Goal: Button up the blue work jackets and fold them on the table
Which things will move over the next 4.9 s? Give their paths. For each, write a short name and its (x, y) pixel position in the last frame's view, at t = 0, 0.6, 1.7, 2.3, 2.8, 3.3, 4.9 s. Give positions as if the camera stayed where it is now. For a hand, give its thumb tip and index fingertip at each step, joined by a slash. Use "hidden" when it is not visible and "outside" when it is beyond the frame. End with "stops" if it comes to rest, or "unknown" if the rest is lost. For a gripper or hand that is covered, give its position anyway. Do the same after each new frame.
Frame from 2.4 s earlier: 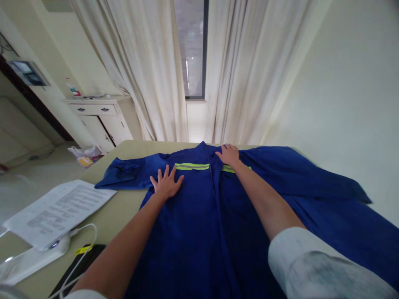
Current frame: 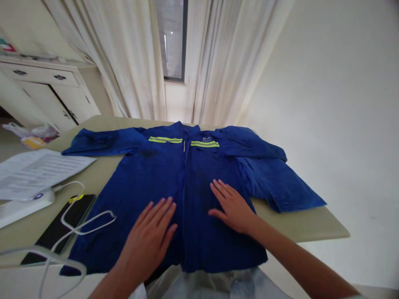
left hand: (176, 230)/(180, 206) (174, 264)/(181, 263) (181, 247)/(185, 244) (181, 246)/(186, 245) (180, 252)/(188, 250) (176, 255)/(186, 252) (183, 287)/(192, 275)
right hand: (209, 208)/(210, 183) (189, 273)/(184, 255) (198, 246)/(192, 242) (196, 250)/(191, 244) (197, 250)/(188, 244) (191, 245)/(184, 231) (190, 177)/(189, 178)

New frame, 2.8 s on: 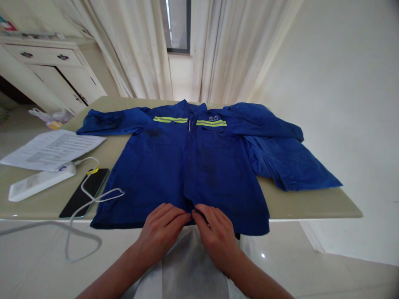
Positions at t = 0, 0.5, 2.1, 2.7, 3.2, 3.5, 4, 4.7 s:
blue work jacket with yellow reflective stripes: (188, 156) (188, 156) (194, 163) (203, 161) (194, 163) (196, 161) (197, 156) (196, 162)
left hand: (184, 218)/(191, 217) (180, 220)/(189, 218) (185, 244)/(193, 236) unknown
right hand: (199, 218)/(191, 213) (194, 214)/(188, 202) (195, 155)/(194, 157) (195, 115)/(195, 115) (185, 142)/(185, 134) (195, 169)/(192, 157) (196, 158)/(194, 148) (211, 93)/(212, 91)

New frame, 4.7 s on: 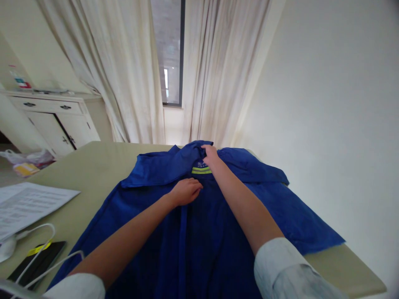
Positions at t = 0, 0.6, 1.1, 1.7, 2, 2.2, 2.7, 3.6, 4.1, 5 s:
blue work jacket with yellow reflective stripes: (184, 218) (184, 214) (177, 214) (173, 215) (174, 216) (176, 217) (173, 222) (179, 219) (176, 220) (174, 220)
left hand: (196, 187)/(201, 184) (185, 174)/(188, 168) (179, 178)/(180, 173) (150, 178)/(149, 173) (163, 179)/(159, 171) (162, 180)/(158, 172) (160, 176)/(156, 170) (138, 176)/(127, 166) (133, 162)/(134, 159) (134, 171)/(126, 178)
right hand: (197, 144)/(198, 142) (194, 132)/(196, 129) (215, 158)/(217, 156) (218, 167)/(218, 158) (246, 163)/(257, 161) (265, 175)/(283, 180) (252, 148)/(255, 147) (201, 175)/(206, 169) (191, 178)/(192, 171) (191, 181)/(193, 184)

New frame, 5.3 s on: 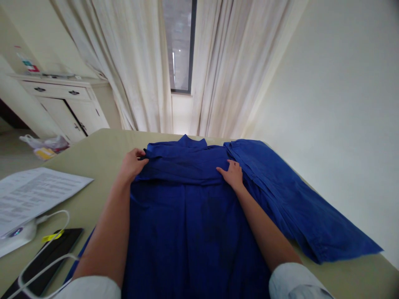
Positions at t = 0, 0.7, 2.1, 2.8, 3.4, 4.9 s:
blue work jacket with yellow reflective stripes: (186, 209) (186, 209) (191, 204) (191, 201) (191, 199) (186, 224)
left hand: (149, 158)/(145, 154) (146, 159)/(144, 154) (168, 166)/(169, 164) (168, 167)/(170, 164) (168, 167)/(169, 164) outside
right hand: (218, 167)/(226, 160) (222, 167)/(229, 161) (194, 143)/(202, 139) (192, 143)/(197, 139) (189, 157)/(193, 157) outside

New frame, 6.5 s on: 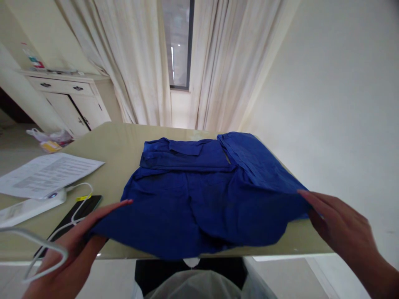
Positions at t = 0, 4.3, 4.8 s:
blue work jacket with yellow reflective stripes: (190, 193) (248, 220) (277, 164)
left hand: (112, 222)/(125, 195) (193, 140)/(192, 139) (232, 124)/(230, 125)

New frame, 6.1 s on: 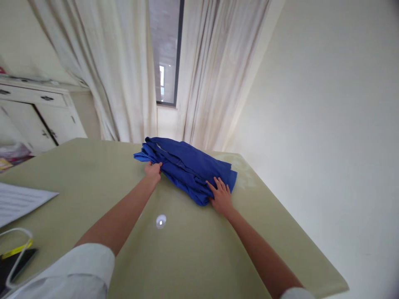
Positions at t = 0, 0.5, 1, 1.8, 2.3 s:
blue work jacket with yellow reflective stripes: (187, 162) (128, 155) (130, 146) (127, 144) (112, 206)
folded lighter blue work garment: (184, 184) (131, 180) (119, 160) (125, 159) (127, 171)
left hand: (163, 162)/(157, 160) (117, 165)/(113, 165) (139, 159)/(132, 157) (168, 151)/(168, 149) (203, 207)/(206, 203)
right hand: (211, 197)/(206, 181) (179, 178)/(188, 167) (180, 178)/(186, 170) (179, 178)/(184, 173) unknown

